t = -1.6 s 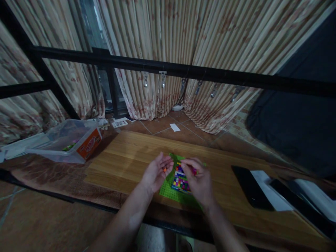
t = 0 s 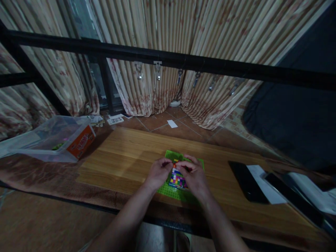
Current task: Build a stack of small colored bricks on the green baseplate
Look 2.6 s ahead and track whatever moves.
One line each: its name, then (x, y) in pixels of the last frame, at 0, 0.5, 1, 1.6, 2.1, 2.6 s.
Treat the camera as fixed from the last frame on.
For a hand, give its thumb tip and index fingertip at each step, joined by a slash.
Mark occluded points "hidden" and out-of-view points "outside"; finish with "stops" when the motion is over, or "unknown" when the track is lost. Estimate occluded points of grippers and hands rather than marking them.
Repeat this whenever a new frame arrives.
left hand: (173, 165)/(175, 165) (174, 165)/(174, 167) (175, 161)/(173, 166) (181, 161)/(180, 160) (179, 159)/(175, 157) (176, 159)/(174, 158)
right hand: (178, 166)/(176, 164) (177, 165)/(177, 163) (184, 161)/(184, 154) (193, 160)/(187, 159) (192, 155)/(183, 156) (185, 158)/(182, 155)

